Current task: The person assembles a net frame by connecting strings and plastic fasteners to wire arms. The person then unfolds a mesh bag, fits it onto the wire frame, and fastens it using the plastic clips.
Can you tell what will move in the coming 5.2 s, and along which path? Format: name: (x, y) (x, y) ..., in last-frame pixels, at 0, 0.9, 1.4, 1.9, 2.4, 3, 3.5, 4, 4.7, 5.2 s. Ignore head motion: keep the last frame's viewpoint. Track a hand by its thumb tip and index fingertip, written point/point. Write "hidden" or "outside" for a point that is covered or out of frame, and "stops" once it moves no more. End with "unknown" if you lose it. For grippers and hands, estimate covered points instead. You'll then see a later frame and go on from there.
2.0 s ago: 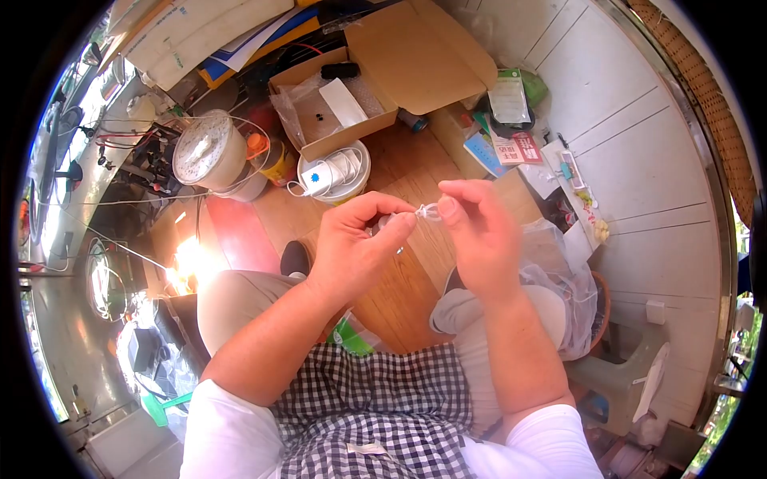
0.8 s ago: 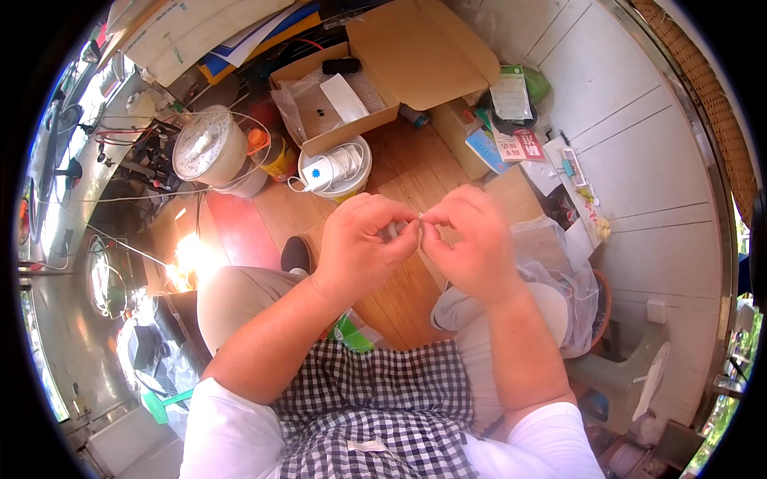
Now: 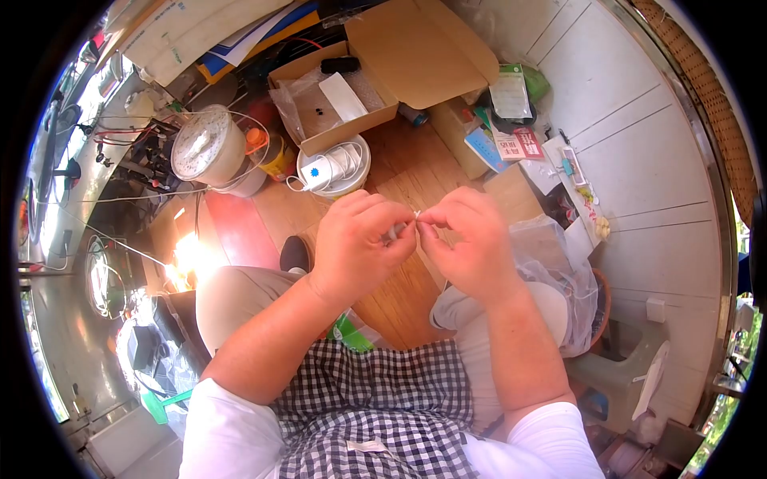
folding wire frame with white hub and string: (393, 234) (394, 235) (390, 227) (383, 225) (387, 229) (387, 226) (385, 228) (385, 228) (380, 218) (388, 241)
white plastic fastener: hidden hidden hidden hidden hidden hidden hidden hidden (422, 212) (438, 215)
left hand: (405, 228)/(405, 222) (406, 231)/(404, 226) (410, 226)/(411, 226) (404, 223)/(404, 224) (406, 226)/(401, 226) (408, 226)/(406, 228) (408, 227)/(405, 228) (405, 224)/(403, 223) (401, 214)/(402, 212) (401, 206)/(404, 209)
right hand: (428, 228)/(432, 224) (427, 229)/(433, 227) (429, 226)/(437, 225) (429, 228)/(434, 221) (427, 226)/(432, 223) (427, 228)/(433, 223) (425, 228)/(431, 223) (430, 227)/(433, 221) (425, 224)/(425, 207) (440, 210)/(429, 196)

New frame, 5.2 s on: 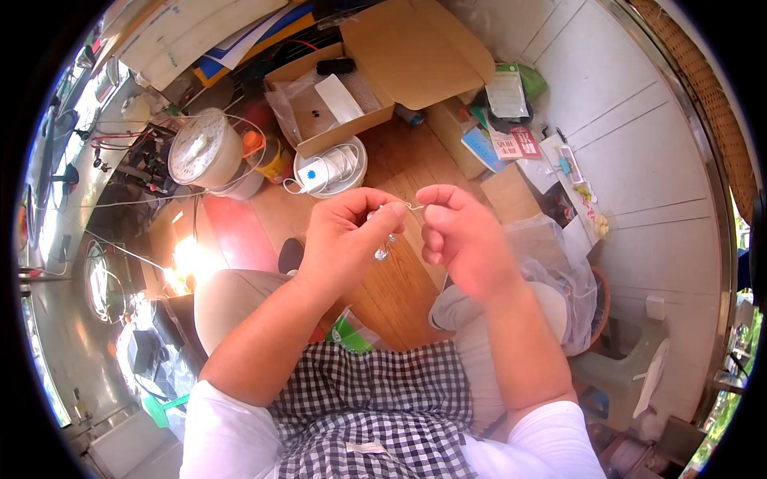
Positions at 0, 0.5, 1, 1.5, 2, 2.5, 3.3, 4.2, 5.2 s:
white plastic fastener: (434, 217) (451, 221) (454, 219) (449, 230) hidden hidden hidden (448, 221) (453, 191)
left hand: (397, 208)/(400, 211) (405, 208)/(412, 215) (393, 195)/(418, 215) (384, 189)/(414, 210) (388, 189)/(417, 210) (388, 187)/(414, 210) (375, 183)/(418, 210) (364, 179)/(410, 190) (367, 179)/(413, 207)
right hand: (436, 212)/(424, 197) (424, 211)/(409, 202) (427, 206)/(414, 194) (411, 228)/(405, 199) (426, 209)/(420, 202) (412, 219)/(403, 211) (405, 224)/(396, 206) (461, 205)/(450, 203) (468, 187)/(463, 191)

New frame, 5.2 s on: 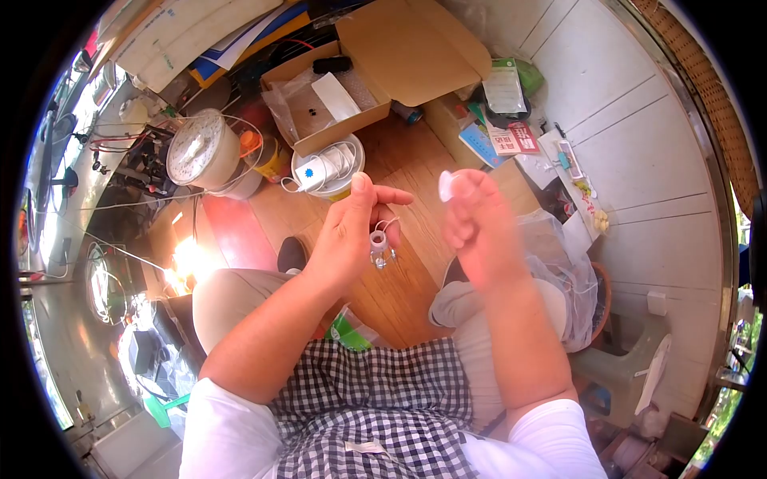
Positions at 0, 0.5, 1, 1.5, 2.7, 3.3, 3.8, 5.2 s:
folding wire frame with white hub and string: (379, 242) (385, 236) (377, 221) (360, 218) (372, 242) (371, 242) (374, 253) (368, 254)
white plastic fastener: (446, 186) (475, 188) (448, 198) (429, 205) (436, 205) (431, 211) (410, 230) (420, 227)
left hand: (359, 175)/(407, 203) (393, 201)/(398, 173) (379, 188)/(384, 177) (357, 184)/(366, 172) (356, 191)/(370, 163) (364, 197)/(373, 167) (376, 199)/(383, 167) (358, 185)/(367, 157)
right hand: (460, 182)/(456, 186) (496, 179)/(478, 177) (464, 181)/(444, 179) (433, 182)/(426, 185) (437, 183)/(428, 184) (405, 207)/(398, 203) (377, 228)/(374, 227) (386, 221)/(382, 217)

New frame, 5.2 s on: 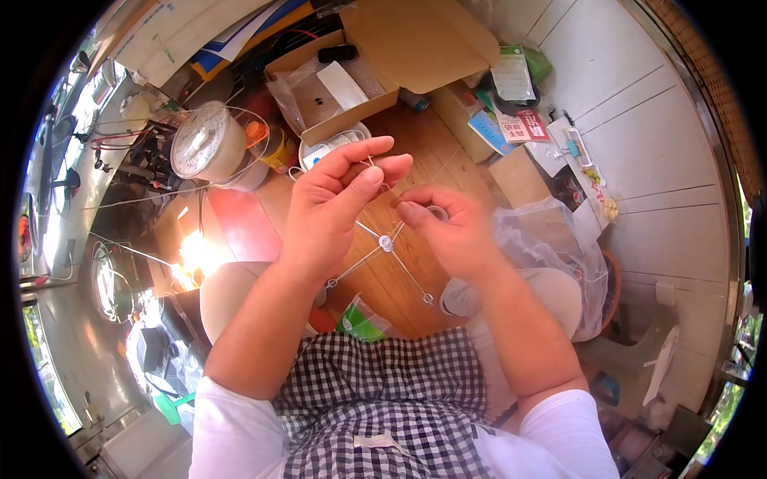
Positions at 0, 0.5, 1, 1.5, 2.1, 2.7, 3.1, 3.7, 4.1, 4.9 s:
folding wire frame with white hub and string: (385, 242) (386, 245) (387, 247) (388, 247) (413, 238) (401, 234) (383, 231) (371, 225) (382, 203) (373, 171)
white plastic fastener: (437, 213) (442, 211) (452, 207) (453, 207) (439, 193) (451, 193) (450, 203) (451, 215) (449, 219) (434, 232)
left hand: (374, 171)/(383, 141) (387, 175)/(405, 165) (385, 179)/(404, 172) (403, 190)/(406, 188) (391, 180)/(392, 180) (387, 185)/(386, 181) (371, 186)/(373, 181) (362, 187)/(366, 185) (364, 193)/(365, 190) (351, 183)/(351, 182)
right hand: (402, 208)/(398, 203) (408, 207)/(402, 205) (421, 200)/(411, 197) (421, 202)/(413, 201) (435, 182)/(425, 181) (450, 170)/(441, 175) (445, 185)/(442, 186) (448, 203)/(445, 207) (447, 204)/(444, 214) (431, 219)/(433, 230)

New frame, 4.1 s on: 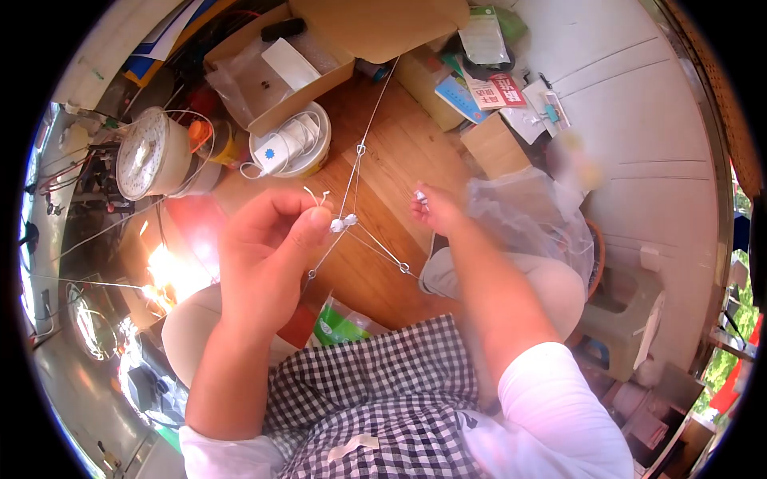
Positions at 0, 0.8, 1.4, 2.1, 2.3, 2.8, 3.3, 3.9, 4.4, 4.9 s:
folding wire frame with white hub and string: (344, 224) (328, 180) (333, 165) (349, 178) (371, 197) (400, 237) (403, 246) (384, 286) (318, 324) (308, 326)
white plastic fastener: (422, 199) (406, 213) (404, 222) (401, 230) stops
white mesh net with lace trim: (536, 219) (536, 219) (536, 219) (536, 219) (536, 219) (536, 219) (535, 219) (674, 263) (722, 257) (718, 296)
left hand: (318, 215)/(319, 210) (302, 201)/(301, 198) (306, 203)/(305, 196) (317, 202)/(313, 198) (321, 206)/(319, 201) (329, 211)/(331, 204) (343, 209)/(341, 205) (353, 225)/(353, 224) (327, 246)/(328, 248) (320, 248)/(323, 251)
right hand: (418, 183)/(416, 193) (402, 198)/(404, 209) (401, 211)/(408, 221) (419, 217)/(421, 219) (430, 208)/(432, 207) (570, 147)/(568, 151) (577, 248)/(585, 247) (739, 243)/(736, 232) unknown

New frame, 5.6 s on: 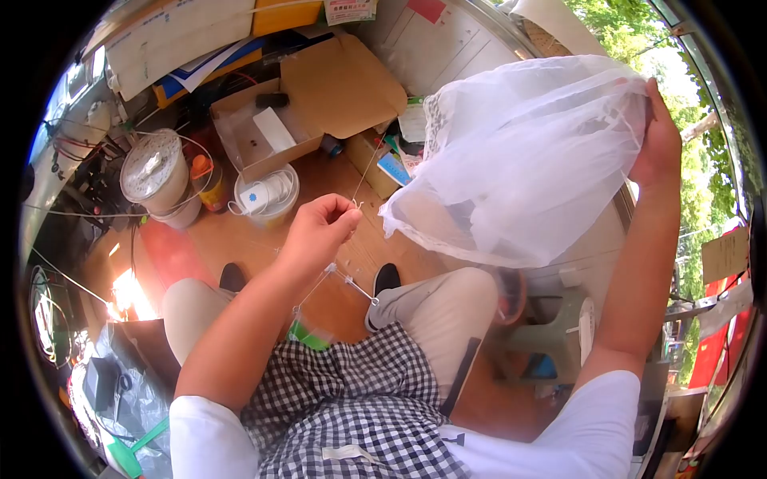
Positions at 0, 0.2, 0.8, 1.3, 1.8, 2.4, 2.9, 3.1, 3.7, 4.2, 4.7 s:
folding wire frame with white hub and string: (332, 268) (338, 276) (296, 257) (314, 265) (301, 261) (287, 261) (211, 237) (259, 253) (307, 242) (311, 245) (287, 246)
white mesh net with lace trim: (521, 162) (521, 156) (518, 171) (504, 176) (464, 188) (400, 197) (321, 215) (322, 211) (411, 197) (418, 209) (387, 244)
left hand: (359, 212)/(355, 218) (358, 211)/(353, 217) (355, 204)/(356, 207) (318, 172)/(316, 178) (299, 163)/(297, 170) (270, 152)/(269, 161) (286, 156)/(287, 164) (270, 150)/(272, 155) (305, 168)/(302, 178) (309, 165)/(307, 173) (288, 156)/(287, 163)
right hand: (645, 82)/(618, 76) (655, 80)/(627, 70) (702, 97)/(676, 85) (680, 131)/(657, 116) (609, 125)/(596, 123) (484, 143)/(493, 149) (320, 216)/(336, 191) (361, 185)/(354, 181) (501, 136)/(481, 143) (515, 137)/(501, 147) (430, 199)/(426, 207)

